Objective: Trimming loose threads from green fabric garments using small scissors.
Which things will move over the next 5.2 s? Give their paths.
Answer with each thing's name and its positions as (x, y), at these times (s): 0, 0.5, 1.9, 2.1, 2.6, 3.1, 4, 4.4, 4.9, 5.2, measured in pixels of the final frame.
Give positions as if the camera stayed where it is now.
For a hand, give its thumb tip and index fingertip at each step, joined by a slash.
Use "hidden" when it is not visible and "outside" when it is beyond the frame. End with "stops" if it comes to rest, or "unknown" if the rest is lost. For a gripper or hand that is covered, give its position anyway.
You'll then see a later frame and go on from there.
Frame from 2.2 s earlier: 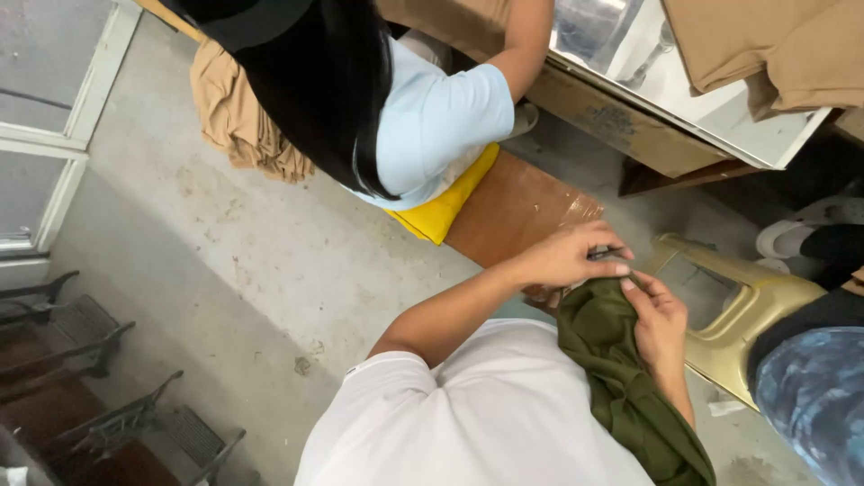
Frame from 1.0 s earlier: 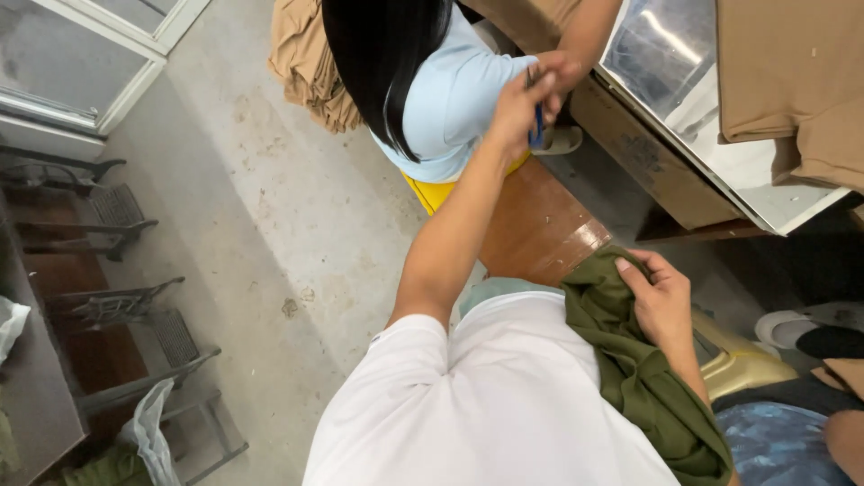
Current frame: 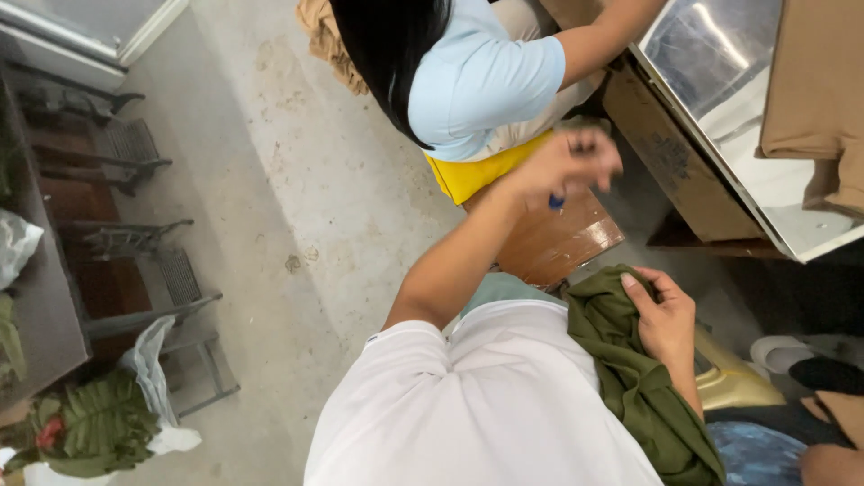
olive green fabric garment: (630, 373) (632, 389) (637, 428) (638, 425) (626, 433) (538, 443) outside outside stops
small thread snips with blue handle: (562, 184) (586, 273) hidden (619, 315) (541, 320) (466, 325) (460, 400) stops
left hand: (613, 163)/(616, 161) (604, 282)/(604, 276) (614, 306)/(608, 301) (626, 321)/(619, 310) (581, 287)/(581, 282) (491, 343)/(490, 333) (462, 417)/(459, 377) stops
right hand: (624, 278)/(626, 275) (608, 288)/(614, 284) (621, 316)/(634, 303) (632, 321)/(637, 317) (612, 323)/(613, 321) (535, 356)/(538, 351) (490, 393)/(490, 372) (487, 400)/(484, 374) (482, 399)/(479, 378) (480, 400)/(477, 377)

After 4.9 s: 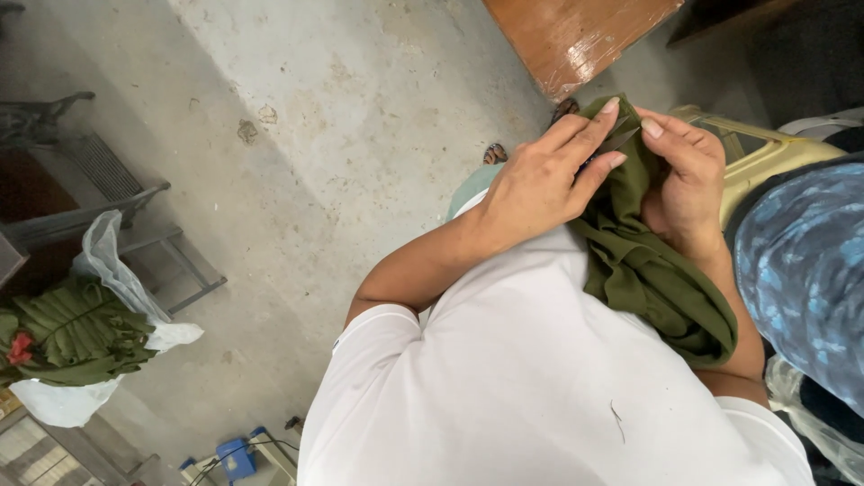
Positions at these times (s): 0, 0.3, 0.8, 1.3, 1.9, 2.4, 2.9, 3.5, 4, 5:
olive green fabric garment: (641, 257) (640, 257) (636, 256) (597, 243) (450, 150) (230, 26) outside outside outside outside
small thread snips with blue handle: (614, 139) (612, 139) (608, 138) (547, 131) (292, 133) (129, 76) outside outside outside outside
left hand: (618, 160)/(615, 103) (613, 160)/(612, 105) (607, 159)/(606, 103) (557, 151)/(539, 99) (320, 129)/(289, 112) (136, 58)/(120, 65) outside outside outside outside
right hand: (644, 129)/(628, 108) (640, 131)/(623, 109) (637, 125)/(619, 109) (572, 116)/(560, 103) (374, 115)/(375, 106) (160, 27)/(164, 16) outside outside outside outside

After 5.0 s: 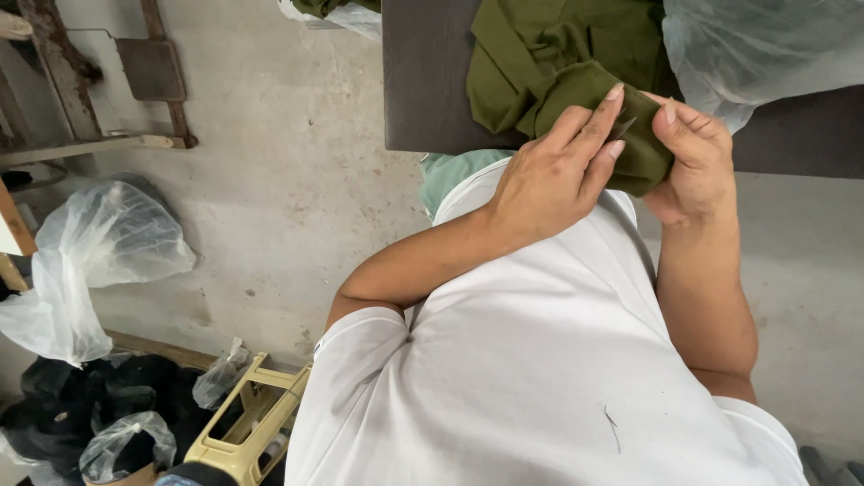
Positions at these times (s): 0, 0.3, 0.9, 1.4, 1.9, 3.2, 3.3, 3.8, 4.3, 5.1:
olive green fabric garment: (574, 74) (576, 73) (571, 76) (569, 78) (569, 75) (562, 69) (563, 66) (553, 73) (458, 224) outside
small thread snips with blue handle: (617, 131) (620, 125) (621, 127) (618, 127) (619, 117) (581, 114) (575, 109) (551, 125) (489, 371) outside
left hand: (614, 150)/(617, 89) (617, 152)/(616, 92) (619, 154)/(615, 96) (617, 154)/(611, 94) (615, 146)/(611, 89) (577, 106)/(573, 111) (567, 105)/(564, 107) (556, 128)/(549, 117) (485, 333)/(497, 310) outside
right hand: (660, 108)/(632, 100) (660, 112)/(628, 102) (653, 116)/(620, 106) (648, 116)/(620, 106) (647, 112)/(616, 106) (598, 130)/(592, 114) (588, 126)/(583, 116) (593, 131)/(593, 132) (556, 210)/(555, 208) outside

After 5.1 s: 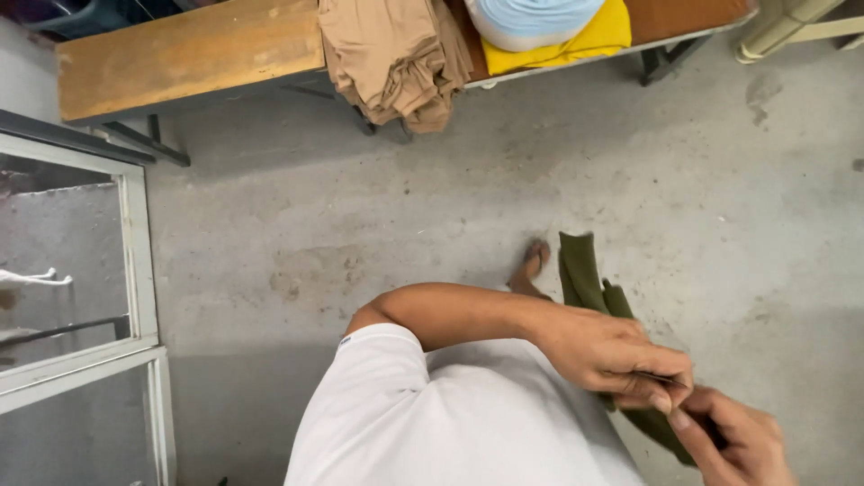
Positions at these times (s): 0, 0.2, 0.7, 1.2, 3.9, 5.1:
olive green fabric garment: (601, 304) (586, 194) (792, 58) outside outside outside
small thread snips with blue handle: (653, 378) (700, 252) (786, 21) outside outside outside
left hand: (663, 404)/(666, 409) (672, 265)/(699, 265) (758, 11)/outside outside outside outside
right hand: (673, 411)/(672, 423) (708, 288)/(705, 283) outside outside outside outside

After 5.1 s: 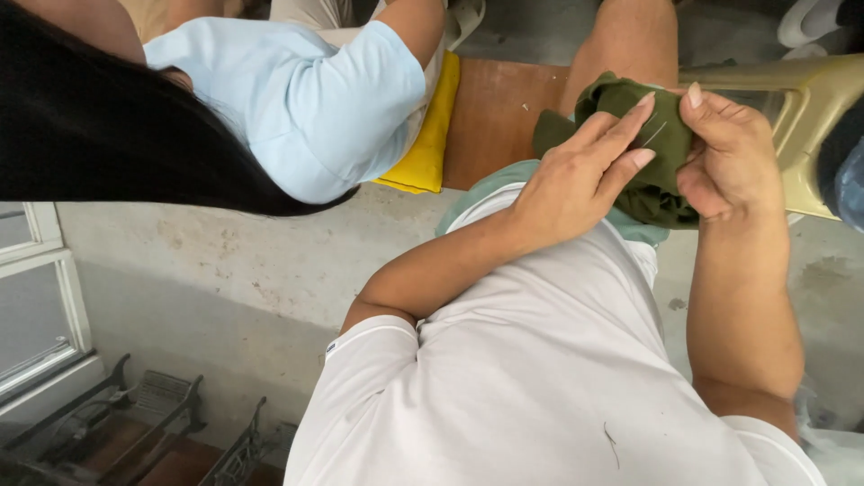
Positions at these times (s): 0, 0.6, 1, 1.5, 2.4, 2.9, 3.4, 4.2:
olive green fabric garment: (648, 155) (635, 161) (637, 165) (644, 166) (643, 165) (623, 175) (629, 157) (613, 142)
small thread snips with blue handle: (644, 138) (640, 126) (639, 123) (647, 123) (638, 125) (637, 99) (582, 103) (604, 111)
left hand: (640, 156)/(647, 98) (640, 150)/(640, 93) (637, 149)/(638, 95) (642, 149)/(643, 97) (636, 148)/(637, 97) (637, 123)/(638, 71) (605, 114)/(601, 82) (613, 101)/(612, 80)
right hand: (688, 89)/(662, 98) (681, 95)/(654, 98) (684, 100)/(658, 104) (687, 106)/(663, 109) (680, 105)/(652, 105) (672, 93)/(644, 106) (658, 103)/(661, 98) (628, 100)/(641, 71)

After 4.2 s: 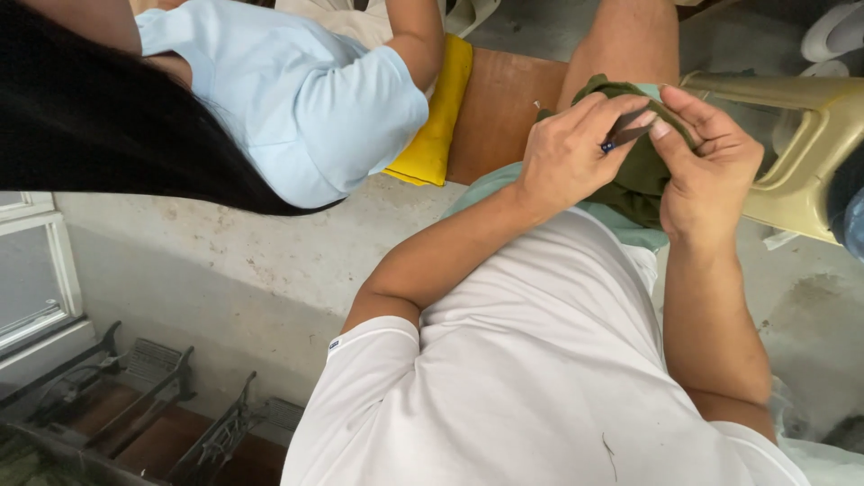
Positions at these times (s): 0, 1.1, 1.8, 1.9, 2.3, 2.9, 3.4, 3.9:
olive green fabric garment: (635, 169) (609, 156) (601, 156) (601, 164) (594, 162) (617, 194) stops
small thread snips with blue handle: (626, 131) (586, 119) (607, 99) (616, 112) (605, 107) (608, 148) (605, 145) (614, 143)
left hand: (637, 122)/(639, 101) (605, 113)/(610, 82) (591, 103)/(592, 94) (597, 99)/(594, 101) (583, 99)/(580, 104) (626, 152)/(618, 149) (624, 152)/(600, 162) (639, 139)/(627, 154)
right hand: (652, 121)/(669, 93) (628, 110)/(636, 80) (624, 106)/(627, 84) (625, 107)/(631, 86) (622, 113)/(616, 93) (630, 139)/(616, 94) (624, 146)/(605, 98) (642, 133)/(631, 84)

